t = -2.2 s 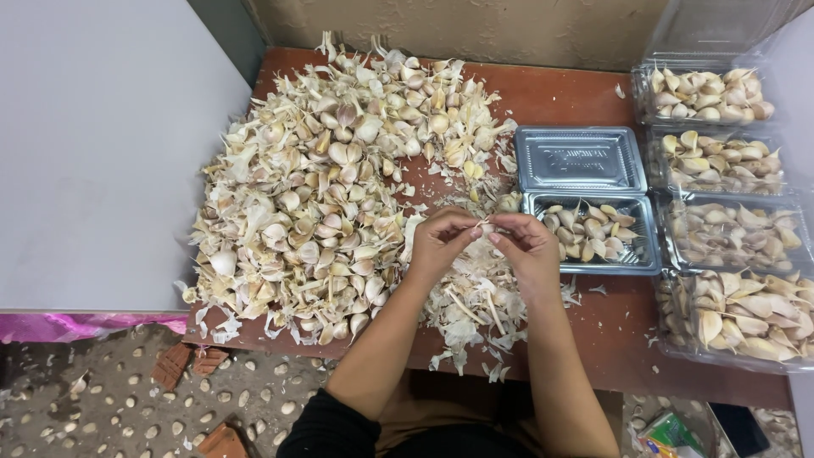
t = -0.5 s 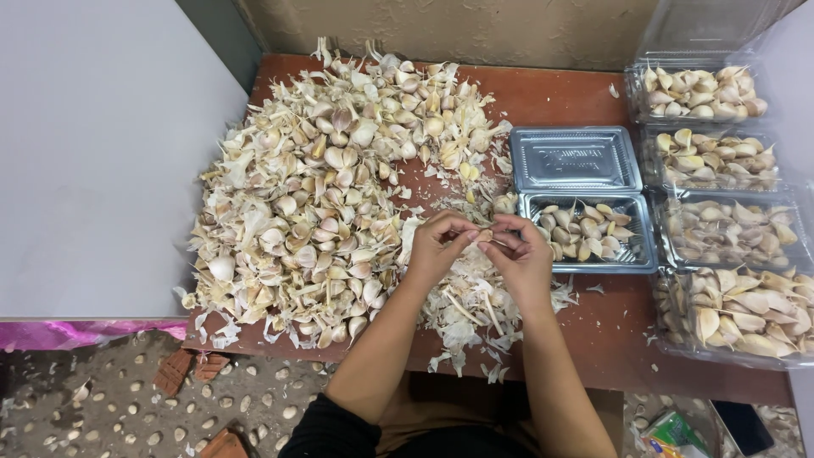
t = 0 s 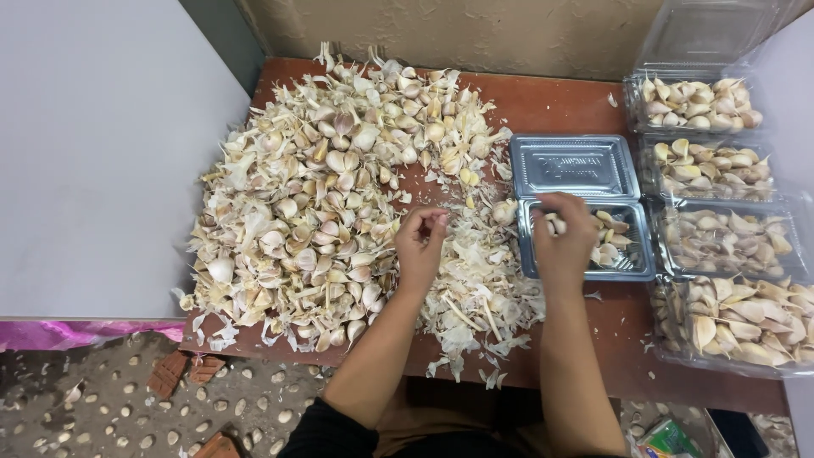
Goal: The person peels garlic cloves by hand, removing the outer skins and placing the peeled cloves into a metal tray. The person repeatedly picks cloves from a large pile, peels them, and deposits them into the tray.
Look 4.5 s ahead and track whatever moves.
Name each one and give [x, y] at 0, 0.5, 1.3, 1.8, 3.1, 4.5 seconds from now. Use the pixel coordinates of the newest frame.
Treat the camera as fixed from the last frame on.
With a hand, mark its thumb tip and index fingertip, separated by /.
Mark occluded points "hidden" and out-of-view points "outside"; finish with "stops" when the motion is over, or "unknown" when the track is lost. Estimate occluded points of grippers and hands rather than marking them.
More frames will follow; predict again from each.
small yellowish garlic clove: hidden hidden hidden [482, 160] [477, 234] [540, 217]
left hand: [445, 219]/[448, 214] [437, 215]/[441, 210] [436, 215]/[438, 210] [433, 213]/[437, 209] [479, 241]/[474, 226] [374, 231]/[396, 212]
right hand: [533, 216]/[535, 200] [477, 203]/[471, 196] [475, 189]/[479, 180] [481, 153]/[480, 167] [487, 226]/[483, 227] [425, 283]/[426, 243]

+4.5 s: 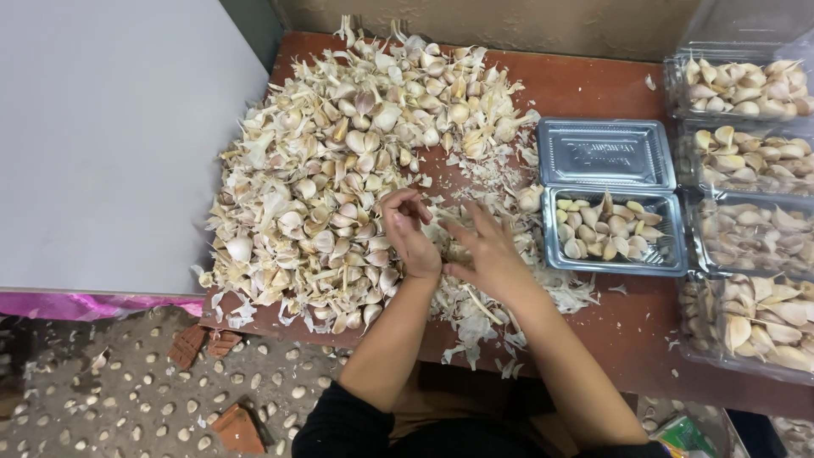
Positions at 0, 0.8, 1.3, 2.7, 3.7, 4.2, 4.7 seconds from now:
heap of papery garlic skins: [486, 274] [482, 279] [490, 272] [501, 266] [512, 265] [506, 271] [493, 254]
left hand: [393, 214]/[415, 196] [382, 210]/[400, 193] [433, 206]/[446, 199] [504, 305]/[496, 267] [495, 280]/[488, 263] [514, 298]/[498, 254] [418, 280]/[424, 270]
right hand: [443, 270]/[446, 229] [469, 224]/[466, 216] [510, 238]/[502, 232] [510, 299]/[500, 290] [534, 298]/[541, 278] [540, 297]/[540, 286] [420, 249]/[375, 214]

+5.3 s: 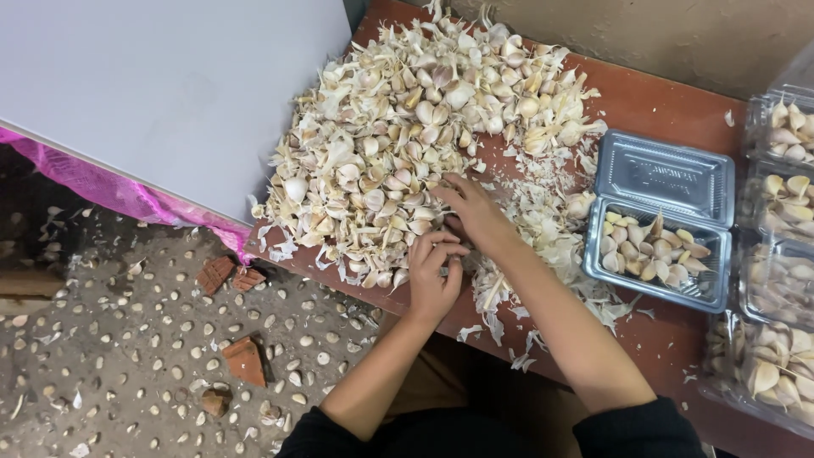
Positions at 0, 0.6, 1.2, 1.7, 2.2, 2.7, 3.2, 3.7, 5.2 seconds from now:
tan garlic clove: hidden hidden [501, 183] [556, 216] [559, 276] [585, 285] [577, 296] [574, 304] [561, 294]
left hand: [454, 255]/[465, 257] [455, 262]/[457, 227] [460, 222]/[473, 202] [525, 226]/[524, 199] [552, 270]/[545, 266] [559, 269]/[565, 259] [554, 281]/[564, 273] [568, 298]/[566, 287] [559, 297]/[551, 286]
right hand: [443, 219]/[433, 194] [455, 208]/[442, 194] [485, 192]/[491, 171] [556, 196]/[548, 186] [563, 261]/[552, 246] [595, 272]/[588, 248] [575, 308]/[576, 264] [564, 319]/[581, 257] [563, 303]/[563, 280]

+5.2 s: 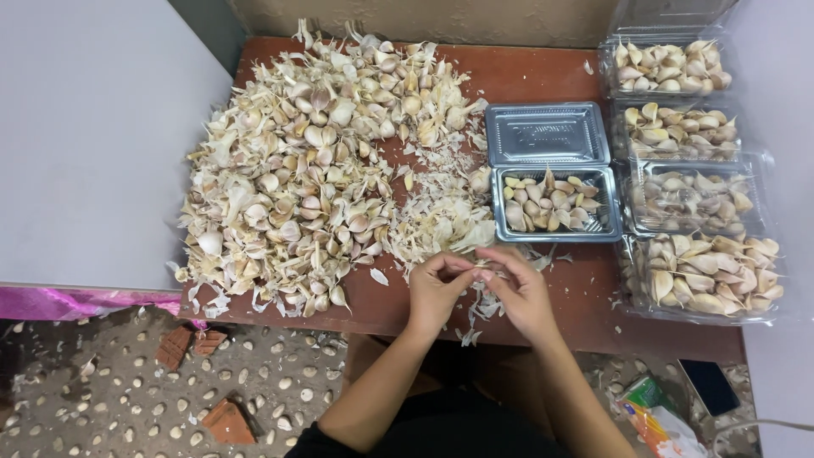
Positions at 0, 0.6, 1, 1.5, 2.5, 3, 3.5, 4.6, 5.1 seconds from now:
tan garlic clove: [481, 266] [588, 208] hidden hidden hidden hidden hidden hidden hidden
handful of garlic cloves: hidden hidden hidden hidden hidden [382, 184] [388, 185] [500, 269] [503, 280]
left hand: [480, 268]/[472, 261] [457, 265]/[459, 258] [417, 264]/[422, 254] [416, 265]/[422, 258] [395, 255]/[399, 244] [397, 255]/[403, 248] [398, 257]/[404, 249] [480, 260]/[479, 254] [471, 256]/[473, 255]
right hand: [484, 273]/[478, 252] [578, 239]/[587, 212] [554, 289]/[560, 269] [528, 309]/[528, 303] [375, 217]/[358, 183] [382, 201]/[375, 182] [385, 192]/[382, 180] [495, 252]/[484, 238] [499, 257]/[484, 245]

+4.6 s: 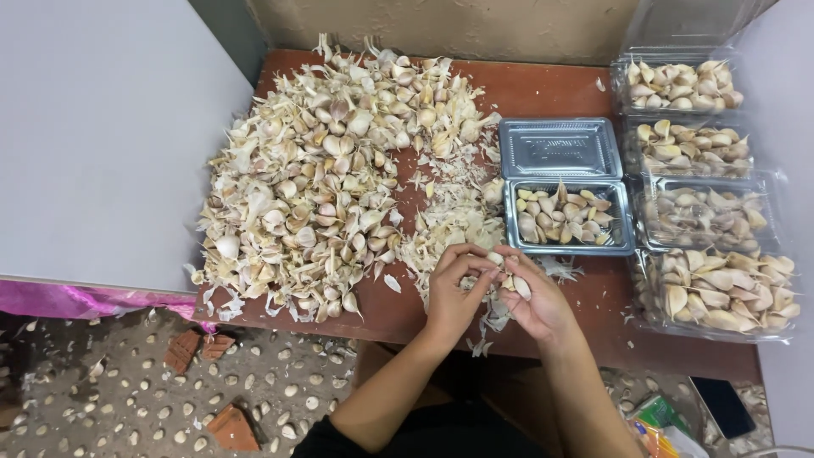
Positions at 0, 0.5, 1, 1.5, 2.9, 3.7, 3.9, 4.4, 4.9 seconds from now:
handful of garlic cloves: [513, 280] [516, 291] [511, 295] [516, 285] [474, 275] [466, 270] [467, 270] [467, 272] [477, 280]
pale plump garlic clove: hidden hidden hidden hidden hidden hidden hidden [472, 276] [493, 273]
left hand: [495, 270]/[494, 264] [486, 266]/[487, 265] [502, 277]/[506, 252] [462, 268]/[467, 259] [463, 254]/[472, 251] [449, 247]/[459, 246] [453, 250]/[460, 250] [450, 252]/[457, 255] [482, 262]/[493, 252]
right hand: [508, 263]/[497, 249] [513, 268]/[498, 256] [508, 266]/[494, 260] [519, 260]/[505, 257] [513, 279]/[529, 250] [480, 280]/[476, 255] [469, 285]/[471, 260] [474, 281]/[480, 270] [498, 281]/[504, 270]

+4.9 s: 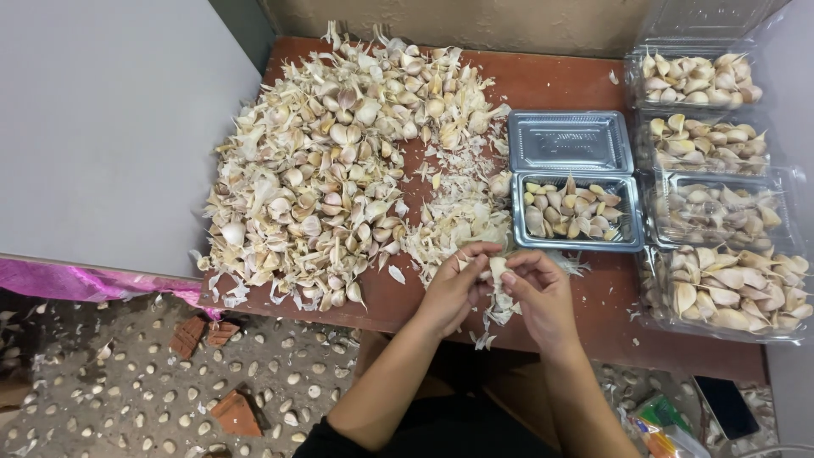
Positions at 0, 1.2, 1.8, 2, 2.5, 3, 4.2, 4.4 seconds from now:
pale plump garlic clove: [497, 267] [500, 266] [498, 267] [494, 265] [489, 263] [480, 256] [496, 274] [491, 269]
left hand: [486, 255]/[498, 245] [497, 275]/[504, 258] [497, 275]/[501, 259] [494, 273]/[496, 258] [491, 270]/[491, 255] [479, 263]/[480, 247] [492, 280]/[498, 269] [493, 278]/[494, 260]

